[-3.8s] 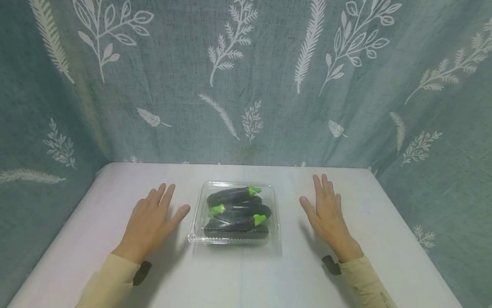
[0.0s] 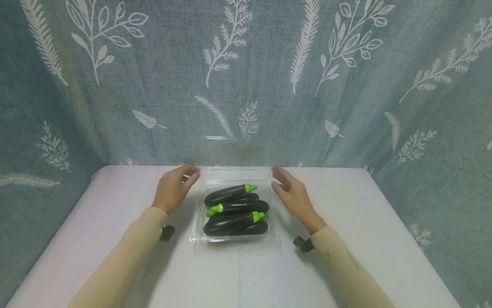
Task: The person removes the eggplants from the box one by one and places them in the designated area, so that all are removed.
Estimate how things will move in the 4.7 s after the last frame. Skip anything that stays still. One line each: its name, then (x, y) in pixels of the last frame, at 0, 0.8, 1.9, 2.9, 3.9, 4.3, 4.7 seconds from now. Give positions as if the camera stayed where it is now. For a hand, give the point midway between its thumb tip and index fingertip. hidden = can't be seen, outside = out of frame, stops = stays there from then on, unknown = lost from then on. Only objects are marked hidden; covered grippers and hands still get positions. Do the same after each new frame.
dark purple eggplant with green stem: (234, 221) (234, 221) (234, 221) (232, 222) (233, 219) (251, 200) (272, 185)
left hand: (193, 172) (196, 165) (185, 200) (201, 220) unknown
right hand: (267, 173) (264, 169) (296, 177) (226, 218) (227, 216) (244, 199) (266, 187)

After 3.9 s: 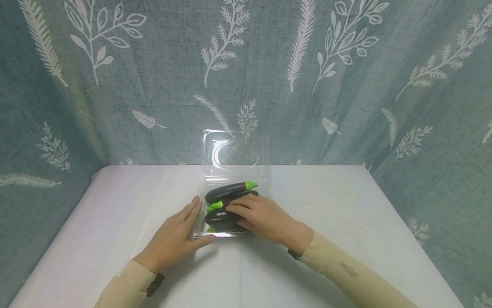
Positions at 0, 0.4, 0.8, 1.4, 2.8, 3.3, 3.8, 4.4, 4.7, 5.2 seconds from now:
dark purple eggplant with green stem: (233, 216) (250, 196) (271, 182) (296, 177) (299, 189) stops
dark purple eggplant with green stem: (231, 204) (231, 204) (231, 204) (231, 204) (231, 204) (231, 204) (231, 204) (231, 204) (231, 204) (242, 205)
right hand: (227, 214) (244, 197) (265, 184) (290, 178) (292, 186) (291, 179) (275, 176) (248, 197) (242, 204) (243, 204)

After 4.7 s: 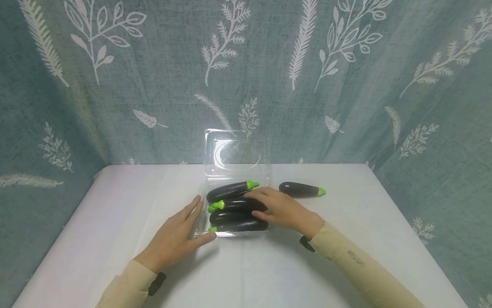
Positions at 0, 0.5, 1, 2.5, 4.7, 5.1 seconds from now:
dark purple eggplant with green stem: (241, 204) (242, 205) (242, 204) (301, 184) (307, 200) (311, 203)
right hand: (243, 204) (245, 204) (245, 202) (300, 187) (306, 201) (306, 197)

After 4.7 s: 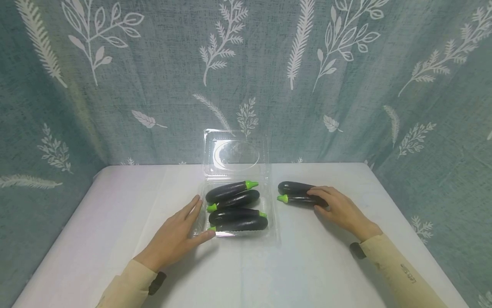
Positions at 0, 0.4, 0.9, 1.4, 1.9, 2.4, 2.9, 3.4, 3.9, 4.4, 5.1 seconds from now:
right hand: (305, 200) (305, 196) (298, 187) (279, 179) (256, 174) (240, 175) (227, 178) (215, 187) (217, 191) stops

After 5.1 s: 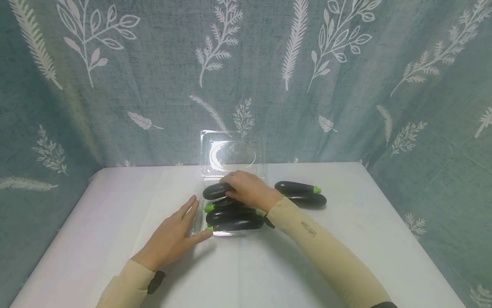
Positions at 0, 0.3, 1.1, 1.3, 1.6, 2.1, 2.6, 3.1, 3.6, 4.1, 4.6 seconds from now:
dark purple eggplant with green stem: (228, 189) (228, 183) (236, 176) (241, 174) (256, 174) (284, 179) (297, 187) (301, 193) (304, 204) stops
right hand: (218, 190) (219, 184) (231, 178) (236, 176) (251, 177) (278, 180) (290, 188) (295, 198) (295, 205) stops

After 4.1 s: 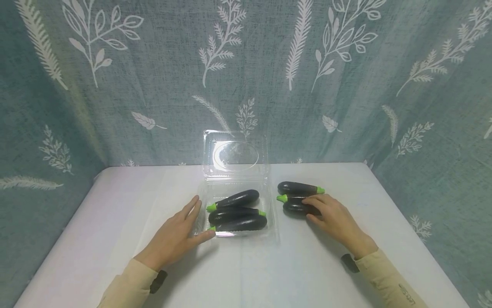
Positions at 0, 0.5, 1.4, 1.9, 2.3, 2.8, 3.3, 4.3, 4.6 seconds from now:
right hand: (299, 208) (298, 210) (299, 209) (298, 208) (301, 201) (294, 195) (278, 195) (248, 207) (243, 212)

